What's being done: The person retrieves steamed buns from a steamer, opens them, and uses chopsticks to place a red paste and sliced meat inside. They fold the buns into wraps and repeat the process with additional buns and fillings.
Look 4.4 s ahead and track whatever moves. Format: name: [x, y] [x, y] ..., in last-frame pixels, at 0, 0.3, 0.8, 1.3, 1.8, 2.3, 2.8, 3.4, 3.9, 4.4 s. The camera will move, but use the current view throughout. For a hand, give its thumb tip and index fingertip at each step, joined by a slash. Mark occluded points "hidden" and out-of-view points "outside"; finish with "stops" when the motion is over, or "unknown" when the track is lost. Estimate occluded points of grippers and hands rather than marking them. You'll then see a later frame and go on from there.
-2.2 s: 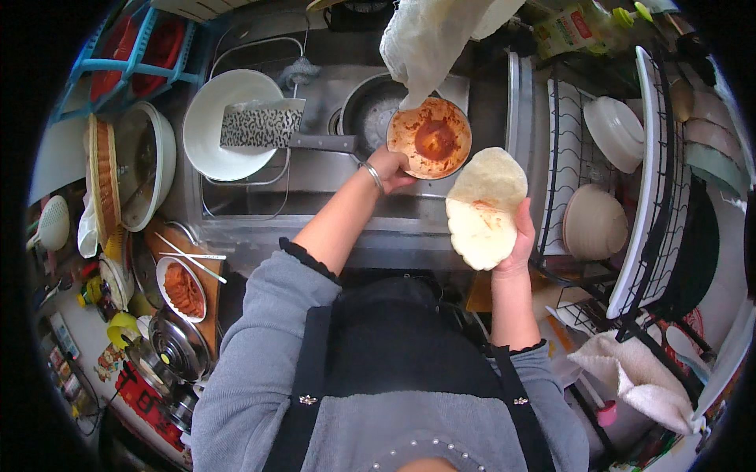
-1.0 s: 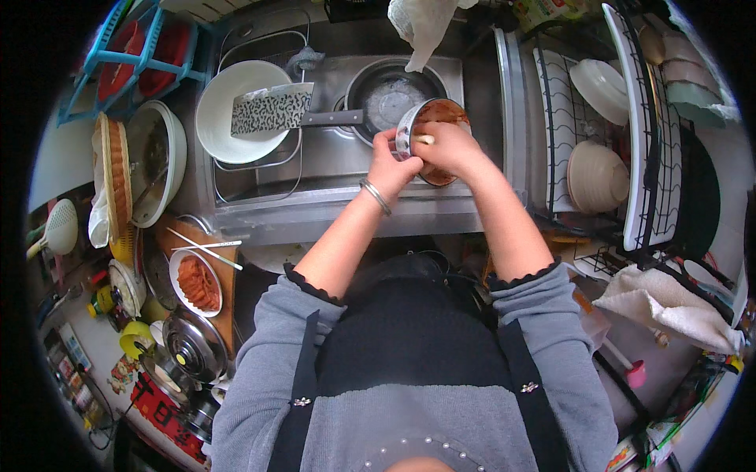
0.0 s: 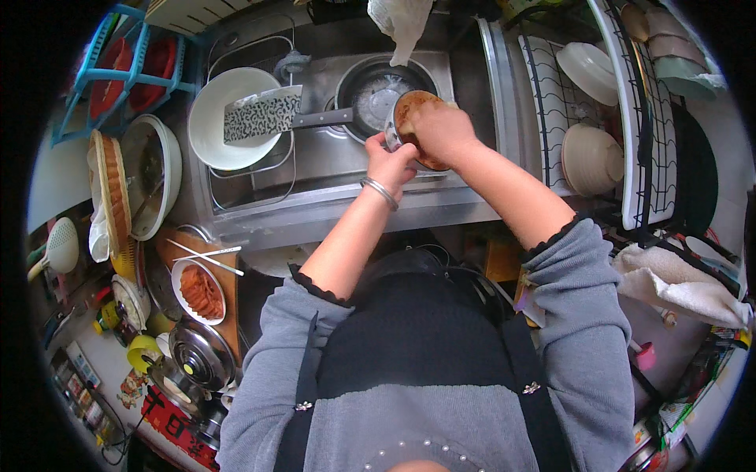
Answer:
split steamed bun: [416, 137] [412, 145] [452, 161] [464, 140] [469, 128] [428, 141] [304, 200] [223, 349] [210, 333] [200, 330]
small metal bowl of red paste: [419, 129] [418, 131] [432, 136] [423, 116] [395, 106] [390, 113] stops
left hand: [416, 150]/[389, 134] [410, 152]/[383, 134] [420, 155]/[397, 129] [412, 135]/[387, 120] [387, 122]/[375, 120] [364, 127]/[412, 118] [257, 206]/[284, 174] [211, 362]/[202, 338] [205, 344]/[195, 329] [199, 345]/[189, 332]
right hand: [425, 140]/[425, 129] [417, 159]/[418, 154] [436, 164]/[428, 160] [454, 124]/[441, 118] [483, 115]/[468, 108] [446, 126]/[432, 112] [307, 183]/[297, 168] [239, 255]/[220, 233] [227, 212]/[224, 198] [189, 166]/[184, 169]

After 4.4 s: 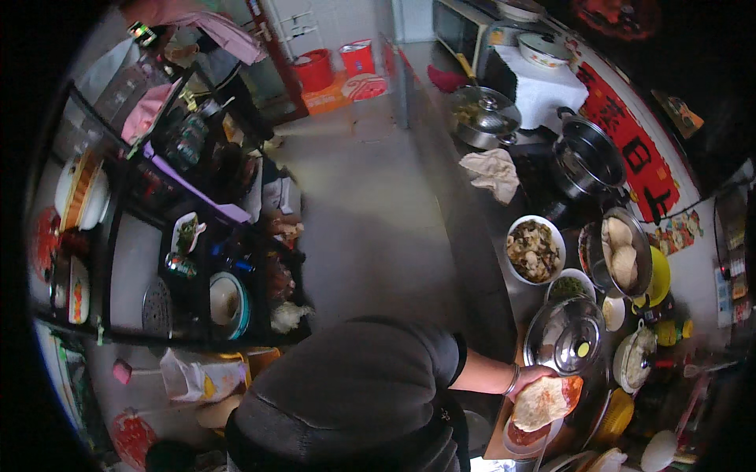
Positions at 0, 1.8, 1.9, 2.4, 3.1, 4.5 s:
split steamed bun: [546, 401] hidden hidden hidden [521, 429] [541, 379]
slice of braised meat: hidden [546, 443] [546, 443] [548, 446] [542, 448] [544, 374]

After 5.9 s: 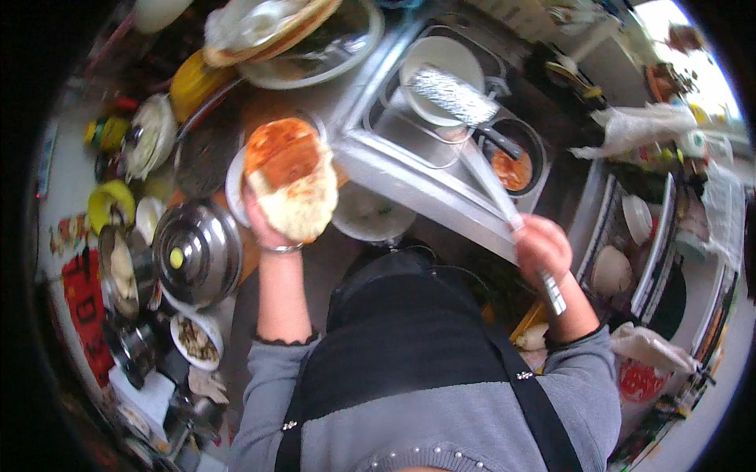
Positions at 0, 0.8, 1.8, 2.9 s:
split steamed bun: [291, 179] [377, 175] [369, 156] [236, 224]
pair of metal chopsticks: [506, 210] [513, 162] [521, 166] hidden
slice of braised meat: [289, 163] [367, 164] hidden hidden
left hand: [248, 176]/[280, 143] [331, 164]/[364, 138] [316, 166]/[371, 134] [227, 257]/[230, 207]
right hand: [514, 247]/[515, 237] [512, 186]/[510, 179] [402, 165]/[410, 122] [294, 40]/[299, 16]

